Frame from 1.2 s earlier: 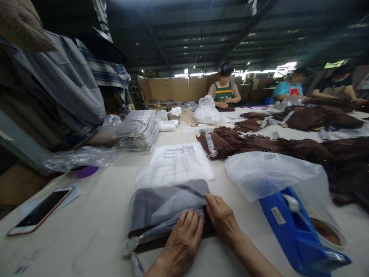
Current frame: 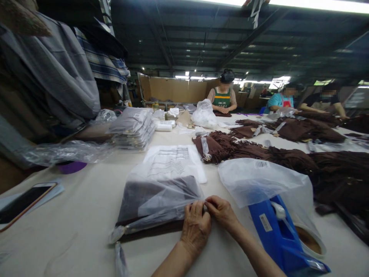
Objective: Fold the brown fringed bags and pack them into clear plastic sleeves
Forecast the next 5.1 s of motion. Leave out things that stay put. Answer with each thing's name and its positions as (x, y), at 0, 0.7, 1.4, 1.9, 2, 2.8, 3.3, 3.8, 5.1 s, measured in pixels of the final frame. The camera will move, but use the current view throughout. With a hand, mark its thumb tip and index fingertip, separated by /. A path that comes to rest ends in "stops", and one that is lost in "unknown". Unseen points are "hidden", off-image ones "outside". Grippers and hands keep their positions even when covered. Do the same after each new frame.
folded brown fringed bag: (160, 208) (157, 204) (161, 204) (162, 205) (162, 205) (149, 188) (145, 193) (149, 188) (158, 187)
clear plastic sleeve: (161, 201) (160, 199) (165, 198) (162, 198) (162, 198) (138, 195) (141, 198) (145, 196) (156, 203)
left hand: (208, 213)/(209, 214) (206, 212)/(209, 204) (103, 224)/(107, 214) (116, 212)/(114, 222) (116, 213)/(113, 224) (99, 246)/(99, 263) (159, 214)/(169, 202) (170, 193)/(179, 184) (102, 224)/(103, 212)
right hand: (207, 202)/(204, 205) (209, 212)/(210, 220) (171, 241)/(159, 231) (145, 231)/(135, 220) (146, 228)/(137, 217) (139, 213)/(128, 204) (191, 194)/(190, 185) (192, 185)/(189, 184) unknown

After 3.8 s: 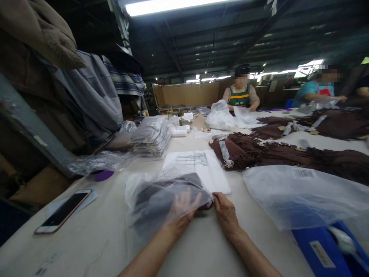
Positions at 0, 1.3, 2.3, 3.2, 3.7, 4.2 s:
folded brown fringed bag: (170, 200) (180, 200) (170, 193) (162, 196) hidden hidden
clear plastic sleeve: (166, 208) (179, 217) (171, 205) (174, 206) (174, 206) (173, 209)
left hand: (192, 205)/(201, 195) (128, 236)/(129, 224) (122, 238)/(131, 239) (127, 215)/(130, 227) stops

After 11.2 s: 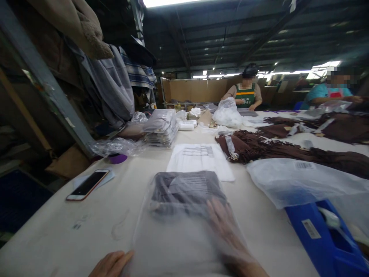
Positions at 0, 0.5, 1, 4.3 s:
folded brown fringed bag: (186, 194) (186, 195) (188, 201) (184, 212)
clear plastic sleeve: (184, 223) (187, 224) (187, 209) (181, 218)
right hand: (209, 221)/(205, 204) (254, 231)/(241, 216) (234, 230)/(227, 231) (244, 245)/(246, 253)

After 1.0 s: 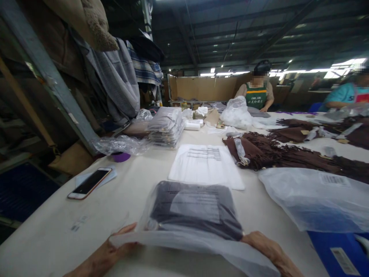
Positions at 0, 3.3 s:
folded brown fringed bag: (193, 210) (188, 222)
clear plastic sleeve: (192, 219) (185, 229)
left hand: (136, 238)/(143, 236) (197, 238)/(201, 217)
right hand: (248, 253)/(239, 252) outside

